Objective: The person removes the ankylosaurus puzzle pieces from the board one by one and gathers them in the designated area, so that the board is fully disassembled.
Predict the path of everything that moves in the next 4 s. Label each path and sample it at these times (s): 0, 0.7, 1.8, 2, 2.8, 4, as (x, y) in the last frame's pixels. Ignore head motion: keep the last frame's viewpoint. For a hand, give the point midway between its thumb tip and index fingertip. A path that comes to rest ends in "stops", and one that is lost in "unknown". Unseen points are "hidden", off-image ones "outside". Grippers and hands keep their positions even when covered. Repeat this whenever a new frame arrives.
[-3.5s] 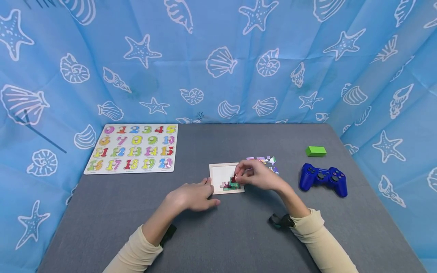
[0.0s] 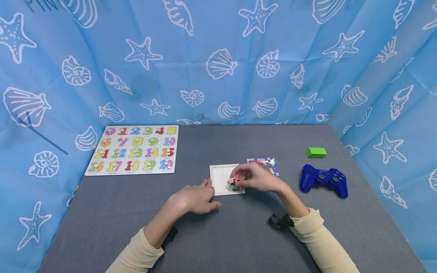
red, white and green puzzle piece: (234, 182) (267, 183) (267, 185) (267, 185) hidden hidden
teal corner puzzle piece: (236, 189) (236, 189) (236, 189) (236, 189) (236, 186) (266, 180)
right hand: (238, 183) (270, 181) (266, 180) (262, 180) (242, 186) (262, 179)

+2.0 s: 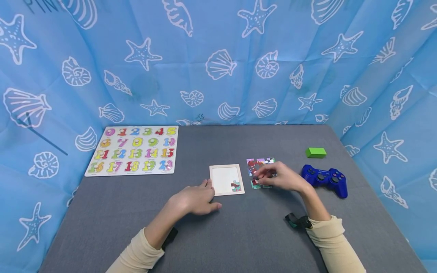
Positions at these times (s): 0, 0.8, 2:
teal corner puzzle piece: (236, 186) (236, 186) (265, 180)
right hand: (262, 180) (241, 186) (262, 179)

